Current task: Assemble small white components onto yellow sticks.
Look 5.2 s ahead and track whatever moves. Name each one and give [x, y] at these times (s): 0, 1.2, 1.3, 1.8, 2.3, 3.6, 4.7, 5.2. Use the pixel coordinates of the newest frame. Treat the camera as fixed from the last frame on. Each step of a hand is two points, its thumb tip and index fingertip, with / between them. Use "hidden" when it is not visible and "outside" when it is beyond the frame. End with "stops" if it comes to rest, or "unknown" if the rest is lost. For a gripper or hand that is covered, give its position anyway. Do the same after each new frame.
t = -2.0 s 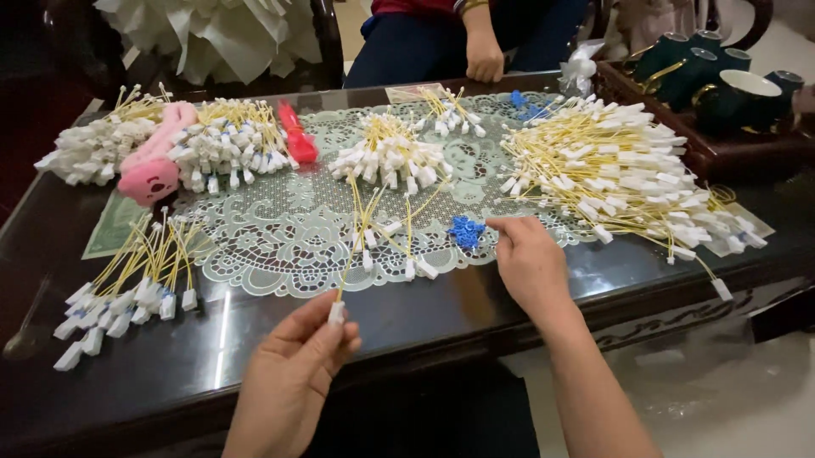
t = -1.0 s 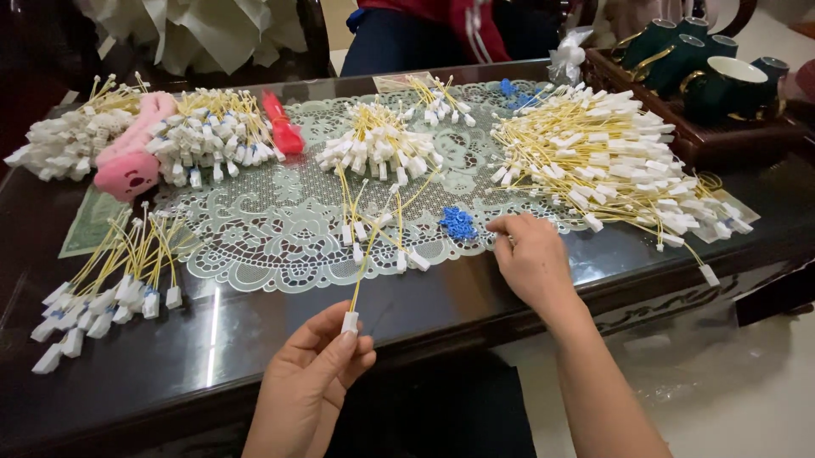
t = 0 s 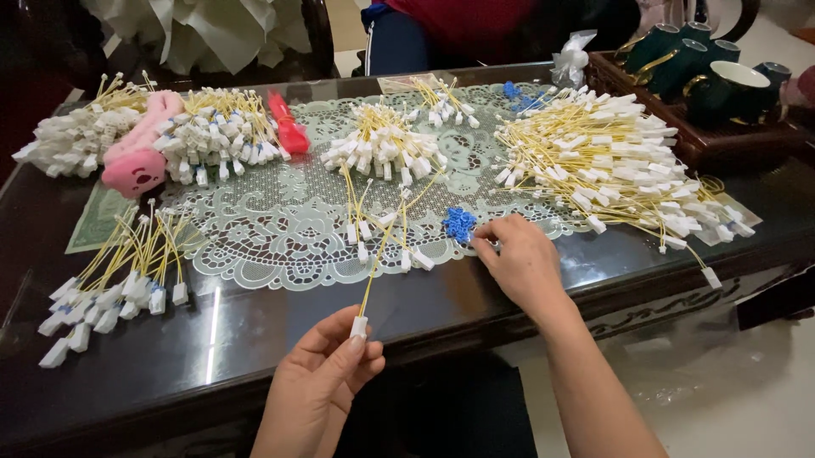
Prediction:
yellow stick with white head: [369, 288] [379, 295] [383, 293] [408, 295] [405, 297] [394, 304] [181, 264] [181, 264]
small blue plastic insert: hidden hidden hidden [390, 334] [391, 337] [370, 341] hidden hidden
left hand: [360, 339]/[362, 315] [369, 344]/[371, 318] [372, 340]/[374, 316] [379, 354]/[391, 330] [380, 359]/[395, 337] [359, 358]/[377, 336] [388, 276]/[388, 252] [413, 256]/[426, 264]
right hand: [477, 241]/[480, 241] [499, 251]/[502, 252] [498, 263]/[498, 265] [397, 342]/[395, 331] [394, 346]/[393, 340] [382, 359]/[367, 350] [422, 263]/[429, 254] [423, 259]/[417, 261]

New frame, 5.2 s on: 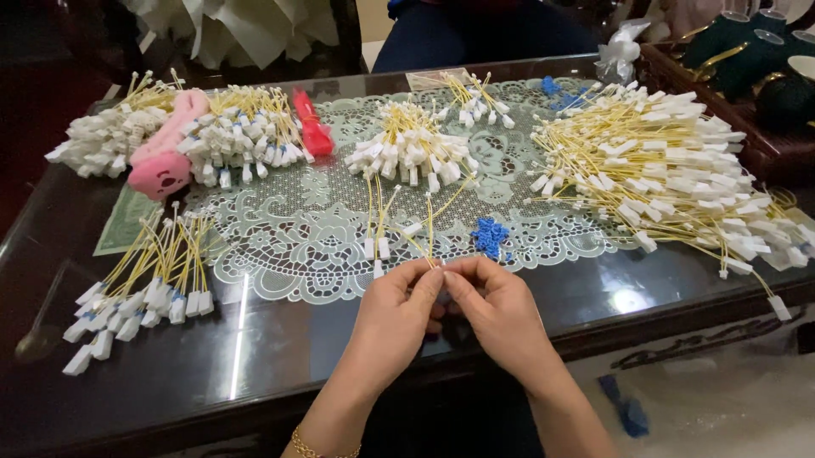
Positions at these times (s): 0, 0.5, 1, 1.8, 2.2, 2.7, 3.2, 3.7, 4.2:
yellow stick with white head: [420, 251] hidden hidden [480, 234] [481, 235] [435, 208] [429, 257] [445, 251] [457, 238]
small blue plastic insert: hidden hidden hidden hidden hidden [496, 239] [435, 260] [435, 262] [437, 267]
left hand: [438, 274]/[452, 283] [348, 271]/[345, 299] [333, 280]/[340, 260] [442, 250]/[446, 230] [420, 249]/[432, 245] [433, 234]/[434, 215] [426, 276]/[428, 255] [427, 280]/[432, 261] [427, 284]/[430, 265]
right hand: [449, 276]/[442, 277] [380, 266]/[356, 246] [476, 240]/[470, 194] [505, 261]/[510, 255] [516, 252]/[526, 264] [511, 240]/[500, 236] [444, 268]/[436, 253] [444, 269]/[440, 255] [445, 276]/[439, 264]

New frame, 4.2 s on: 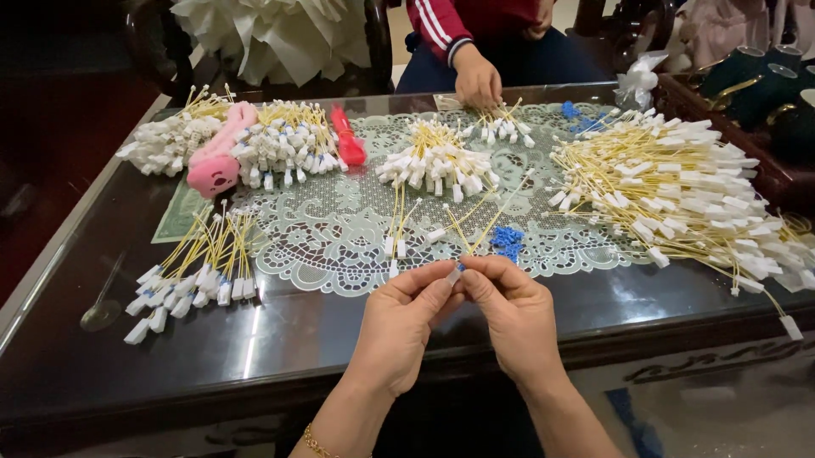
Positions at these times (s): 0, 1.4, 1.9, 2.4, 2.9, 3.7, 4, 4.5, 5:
yellow stick with white head: [479, 242] [462, 258] [452, 254] [250, 237] [272, 239] stops
yellow stick with white head: [461, 219] [461, 219] [461, 219] [461, 219] [472, 212] [435, 182] [437, 194] [421, 188] [425, 242]
small blue plastic insert: [460, 267] [438, 276] [425, 276] hidden hidden hidden hidden hidden hidden
left hand: [450, 282]/[452, 266] [426, 284]/[433, 269] [420, 281]/[426, 270] [266, 264]/[260, 256] [440, 242]/[437, 236] [403, 198]/[410, 193] [413, 211]/[416, 207] [393, 206]/[401, 207] [403, 281]/[401, 285]
right hand: [466, 276]/[462, 265] [449, 287]/[435, 287] [440, 289]/[427, 276] [531, 248]/[530, 237] [522, 249]/[517, 243] [524, 258]/[520, 253] [519, 259]/[523, 255] [530, 251]/[520, 240] [451, 230]/[438, 232]

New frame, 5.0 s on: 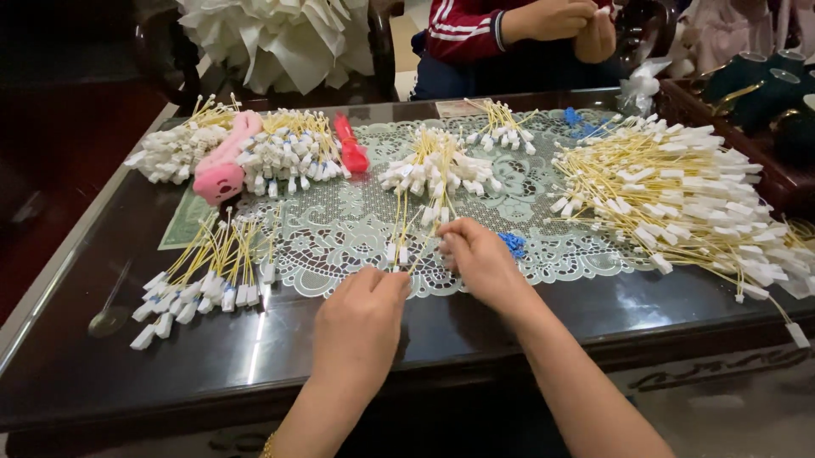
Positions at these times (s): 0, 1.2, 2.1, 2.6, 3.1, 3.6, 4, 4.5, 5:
yellow stick with white head: [423, 248] [408, 232] [421, 235] hidden hidden hidden hidden hidden [424, 286]
small blue plastic insert: hidden hidden hidden [451, 200] [452, 191] [453, 194] [458, 192] [435, 222] [495, 220]
left hand: [402, 287]/[400, 291] [387, 239]/[383, 254] [385, 241]/[384, 253] [448, 247]/[419, 253] [439, 235]/[439, 234] [434, 226]/[433, 229] [436, 220]/[434, 217] [440, 246]/[440, 239] [395, 308]/[409, 296]
right hand: [451, 236]/[437, 238] [446, 212]/[431, 209] [463, 201]/[454, 195] [457, 198]/[450, 191] [460, 191]/[453, 185] [460, 193]/[453, 188] [466, 191]/[457, 186] [444, 219]/[433, 209] [510, 231]/[502, 223]

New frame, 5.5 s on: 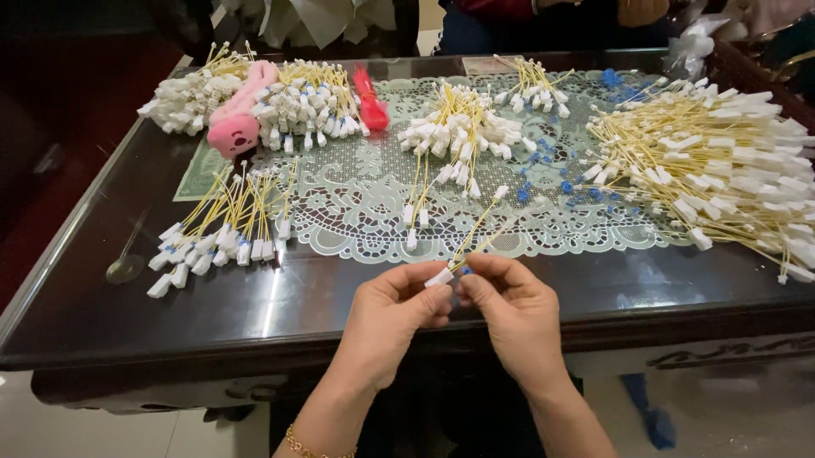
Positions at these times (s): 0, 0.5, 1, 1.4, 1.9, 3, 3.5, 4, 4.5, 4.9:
yellow stick with white head: [471, 253] [479, 256] [478, 259] [474, 258] [472, 255] [266, 204] hidden hidden hidden hidden
yellow stick with white head: [479, 223] [479, 223] [479, 223] [479, 223] [479, 223] [476, 221] [462, 268] [422, 248] [433, 245] [444, 243]
small blue plastic insert: [465, 270] [461, 272] [460, 273] [451, 272] [446, 269] hidden hidden hidden hidden hidden
left hand: [447, 292]/[448, 269] [456, 292]/[459, 268] [453, 287]/[460, 267] [444, 286]/[451, 269] [436, 278]/[446, 266] [278, 229]/[266, 217] [477, 292]/[479, 279] [420, 254]/[424, 244] [427, 254]/[444, 260] [433, 260]/[449, 250]
right hand: [465, 280]/[468, 260] [461, 284]/[468, 273] [462, 287]/[463, 275] [459, 288]/[452, 276] [452, 283]/[444, 275] [518, 197]/[494, 186] [483, 311]/[482, 301] [557, 186]/[543, 181] [540, 188]/[532, 194] [453, 265]/[450, 254]

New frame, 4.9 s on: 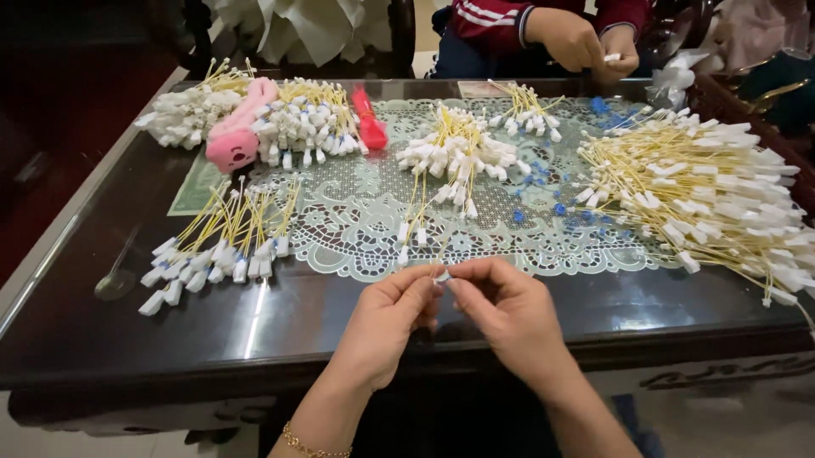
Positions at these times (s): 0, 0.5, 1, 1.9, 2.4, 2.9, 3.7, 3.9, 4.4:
yellow stick with white head: [443, 265] [477, 258] [482, 260] [478, 269] [469, 259] [266, 236] hidden hidden hidden
yellow stick with white head: [407, 229] [407, 229] [407, 229] [407, 229] [407, 229] [407, 229] [392, 222] [393, 201] [467, 235]
left hand: [432, 281]/[447, 270] [440, 301]/[447, 276] [442, 293]/[453, 279] [435, 285]/[447, 274] [433, 284]/[439, 268] [265, 251]/[256, 235] [384, 246]/[371, 248] [375, 229]/[366, 230] [426, 275]/[429, 275]
right hand: [453, 286]/[450, 275] [460, 288]/[455, 279] [462, 287]/[458, 279] [464, 293]/[449, 281] [459, 298]/[443, 275] [464, 233]/[459, 223] [600, 242]/[595, 232] [592, 229]/[583, 223] [567, 231]/[566, 240]

